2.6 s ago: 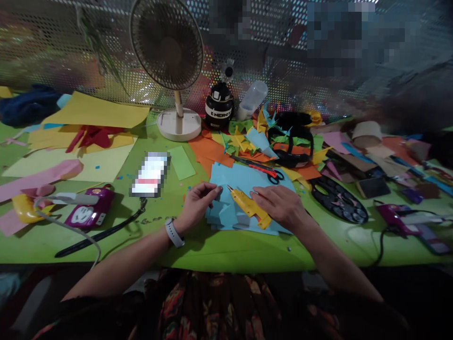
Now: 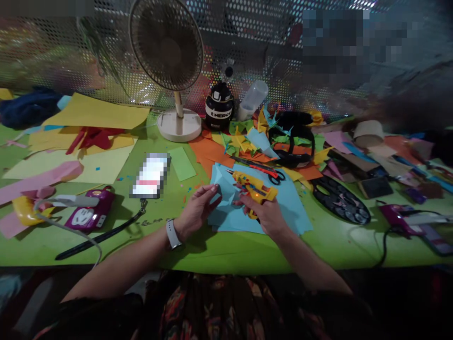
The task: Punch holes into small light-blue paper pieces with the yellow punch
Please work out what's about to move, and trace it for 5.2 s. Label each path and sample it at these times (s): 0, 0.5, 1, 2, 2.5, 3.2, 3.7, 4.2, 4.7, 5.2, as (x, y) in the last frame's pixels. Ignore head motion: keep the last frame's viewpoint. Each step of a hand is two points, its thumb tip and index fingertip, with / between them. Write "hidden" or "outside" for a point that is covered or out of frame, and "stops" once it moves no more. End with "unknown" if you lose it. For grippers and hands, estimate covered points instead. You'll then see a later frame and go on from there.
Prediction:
yellow glue gun: (255, 186) (256, 183) (256, 184) (256, 198) (256, 198) (256, 198) (257, 198) (256, 199) (256, 199) (309, 187)
folded light-blue paper strip: (228, 191) (234, 189) (233, 201) (231, 187) (231, 188) (231, 188) (231, 188) (230, 188) (230, 188) (231, 193)
left hand: (217, 188)/(213, 190) (223, 195)/(226, 180) (225, 200)/(223, 203) (218, 191)/(219, 193) stops
right hand: (240, 196)/(239, 193) (244, 192)/(246, 188) (244, 193)/(244, 189) (244, 209)/(244, 205) (244, 208)/(245, 207) (244, 208)/(245, 207) (244, 208)/(244, 206) (244, 209)/(244, 205) (244, 209)/(246, 205) (296, 192)/(306, 190)

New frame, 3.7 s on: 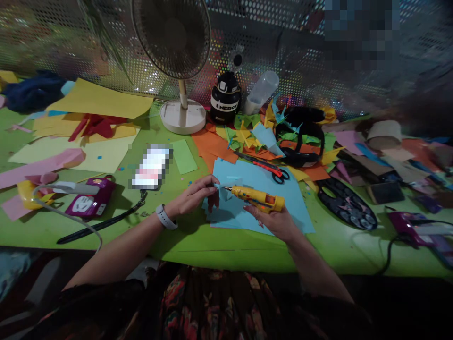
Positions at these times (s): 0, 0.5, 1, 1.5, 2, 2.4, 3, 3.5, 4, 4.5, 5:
yellow glue gun: (257, 197) (256, 198) (256, 198) (314, 189) (329, 197) (323, 197) (325, 198) (327, 205) stops
folded light-blue paper strip: (231, 184) (231, 184) (231, 184) (231, 190) (233, 193) (235, 197) (239, 212) (238, 222) (233, 229) (236, 219) (230, 195)
left hand: (218, 187)/(219, 189) (218, 188)/(219, 189) (218, 188)/(219, 190) (217, 189)/(218, 189) (219, 192)/(219, 192) (220, 195)/(221, 195) (225, 205)/(225, 206) (224, 211)/(224, 212) (225, 221)/(225, 222) (221, 207)/(222, 208) (217, 189)/(218, 191)
right hand: (243, 206)/(243, 203) (243, 207)/(244, 202) (243, 207)/(246, 202) (300, 193)/(310, 191) (323, 202)/(339, 194) (324, 200)/(336, 189) (315, 195)/(325, 190) (271, 183)/(273, 168) (206, 185)/(208, 168) (228, 163)/(219, 159) (252, 186)/(235, 172)

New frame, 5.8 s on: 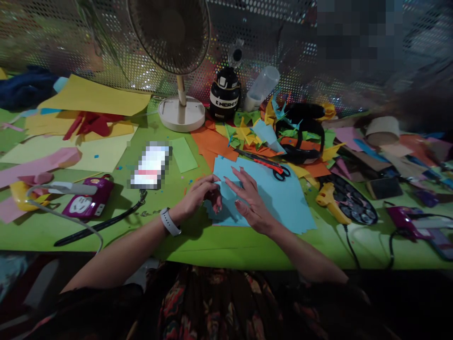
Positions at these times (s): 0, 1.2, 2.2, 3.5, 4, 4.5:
yellow glue gun: (331, 200) (331, 200) (331, 200) (331, 200) (326, 196) (372, 191)
folded light-blue paper strip: (228, 192) (227, 191) (230, 193) (238, 181) (233, 175) (234, 176)
left hand: (218, 185)/(219, 188) (218, 186)/(219, 188) (227, 190)/(219, 167) (229, 188)/(225, 191) (224, 181)/(220, 182) (224, 182)/(221, 182)
right hand: (234, 205)/(224, 180) (232, 206)/(229, 177) (234, 193)/(233, 171) (309, 172)/(308, 177) (328, 208)/(334, 195) (351, 193)/(359, 191)

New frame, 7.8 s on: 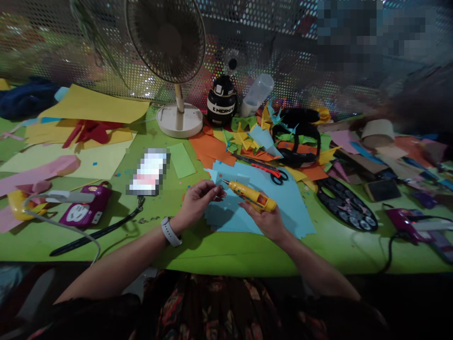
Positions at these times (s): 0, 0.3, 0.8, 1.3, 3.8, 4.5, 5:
yellow glue gun: (251, 195) (251, 195) (251, 196) (252, 195) (324, 208) stops
folded light-blue paper strip: (229, 176) (229, 176) (229, 176) (229, 176) (212, 159) (190, 142) (193, 144)
left hand: (221, 188)/(220, 189) (221, 189)/(220, 190) (221, 188)/(219, 190) (221, 189)/(219, 190) (201, 171)/(200, 170) (181, 157)/(178, 157) (183, 158)/(180, 159)

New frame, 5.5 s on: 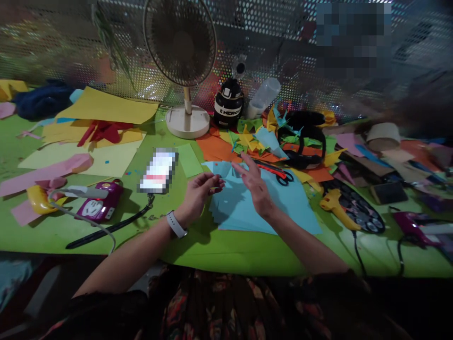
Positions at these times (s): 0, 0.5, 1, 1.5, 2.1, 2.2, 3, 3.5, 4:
folded light-blue paper strip: (226, 170) (226, 171) (226, 171) (227, 171) (226, 171) (226, 171) (217, 159) (217, 160) (225, 171)
left hand: (220, 177)/(217, 177) (223, 181)/(220, 180) (224, 181)/(220, 181) (225, 182)/(221, 182) (224, 181)/(222, 182) (224, 182)/(221, 182) (211, 169)/(209, 169) (212, 169)/(209, 170) (222, 179)/(220, 180)
right hand: (242, 177)/(230, 163) (225, 191)/(222, 166) (219, 199)/(224, 169) (220, 200)/(224, 169) (224, 199)/(227, 168) (226, 200)/(228, 168) (228, 210)/(226, 188) (213, 212)/(214, 192) (239, 185)/(229, 168)

